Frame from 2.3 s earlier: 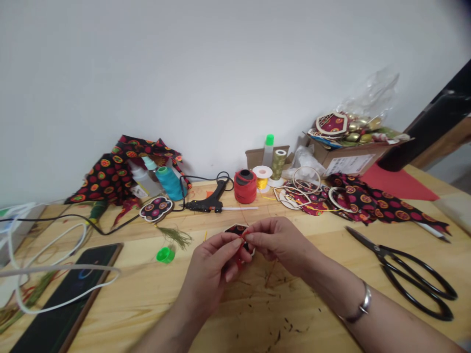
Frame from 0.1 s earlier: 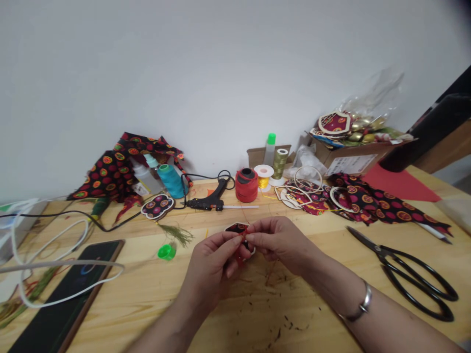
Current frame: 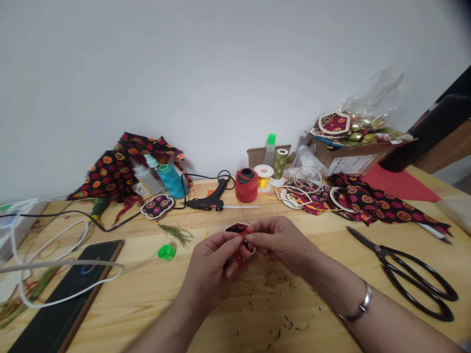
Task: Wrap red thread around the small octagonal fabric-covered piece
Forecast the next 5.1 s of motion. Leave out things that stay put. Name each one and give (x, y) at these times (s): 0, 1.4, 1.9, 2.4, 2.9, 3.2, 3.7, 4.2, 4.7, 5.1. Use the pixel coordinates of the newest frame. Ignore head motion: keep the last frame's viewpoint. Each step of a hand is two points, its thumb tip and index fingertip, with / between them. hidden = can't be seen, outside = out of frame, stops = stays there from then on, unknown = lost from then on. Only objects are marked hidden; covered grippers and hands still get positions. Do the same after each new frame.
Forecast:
bundle of red thread strands: (244, 236) (246, 238) (252, 236) (262, 234) (272, 215) (250, 233) (246, 238) (249, 242) stops
left hand: (241, 237)/(246, 244) (246, 242)/(249, 249) (253, 251)/(251, 255) (261, 267)/(256, 273) unknown
right hand: (247, 239)/(247, 242) (247, 238)/(249, 241) (254, 226)/(256, 229) (267, 210)/(269, 215) (272, 205)/(274, 211) (251, 232)/(252, 233) (247, 237)/(246, 239) (255, 239)/(258, 242) (250, 242)/(253, 246) (249, 239)/(252, 244)

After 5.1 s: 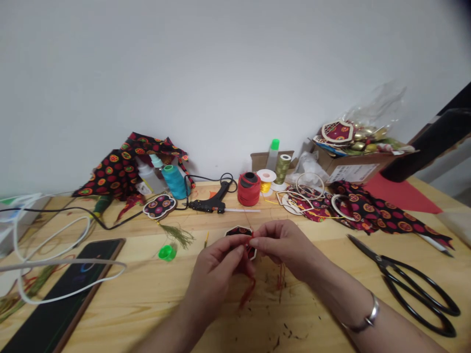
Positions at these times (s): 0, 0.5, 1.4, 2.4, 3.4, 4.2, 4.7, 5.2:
left hand: (245, 246)/(252, 240) (247, 246)/(252, 240) (250, 249)/(258, 249) (251, 249)/(258, 250) (244, 241)/(248, 241) (237, 234)/(240, 239) (241, 238)/(242, 243) (248, 243)/(254, 249)
right hand: (251, 243)/(254, 248) (250, 244)/(250, 248) (251, 242)/(254, 248) (256, 244)/(254, 248) (255, 250)/(257, 263) (242, 277)/(254, 298) (248, 248)/(246, 225) (248, 257)/(244, 220)

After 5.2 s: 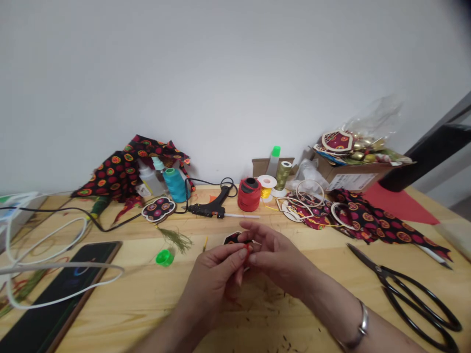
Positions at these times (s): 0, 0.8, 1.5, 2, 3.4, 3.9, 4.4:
right hand: (248, 266)/(244, 227) (249, 257)/(240, 249) (251, 256)/(243, 252) (254, 245)/(253, 253) (249, 248)/(249, 248) (254, 239)/(256, 242) (255, 240)/(256, 244)

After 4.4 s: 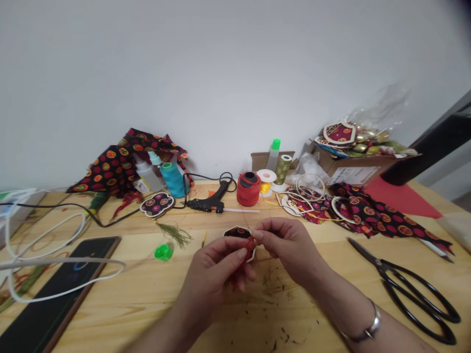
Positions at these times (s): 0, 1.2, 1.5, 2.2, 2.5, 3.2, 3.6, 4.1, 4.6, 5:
left hand: (248, 250)/(252, 245) (244, 245)/(247, 255) (245, 247)/(247, 256) (246, 245)/(249, 251) (243, 245)/(247, 252) (245, 247)/(247, 251) (247, 251)/(250, 256) (244, 259)/(249, 261) (253, 256)/(256, 266) (250, 269)/(263, 258)

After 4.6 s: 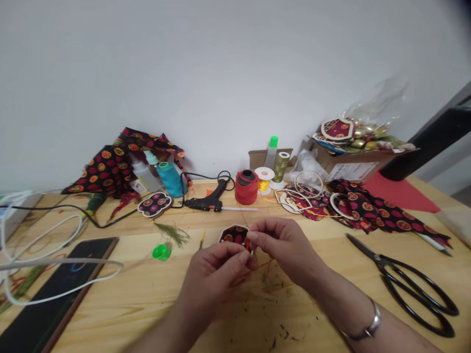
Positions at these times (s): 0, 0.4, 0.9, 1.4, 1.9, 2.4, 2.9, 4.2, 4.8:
bundle of red thread strands: (248, 246) (252, 244) (257, 248) (269, 242) (252, 253) (248, 255) (247, 252) (237, 249) (228, 253)
left hand: (250, 254)/(253, 264) (248, 267)/(260, 256) (258, 280)/(270, 273) (243, 293)/(242, 302) (251, 258)/(253, 231) (252, 254)/(256, 239) (246, 252)/(252, 254) (236, 239)/(241, 241) (233, 237)/(235, 242)
right hand: (249, 235)/(251, 241) (252, 227)/(254, 237) (258, 221)/(262, 230) (266, 212)/(271, 221) (246, 240)/(248, 248) (243, 245)/(244, 251) (245, 243)/(245, 248) (246, 254)/(241, 268) (251, 286)/(249, 306)

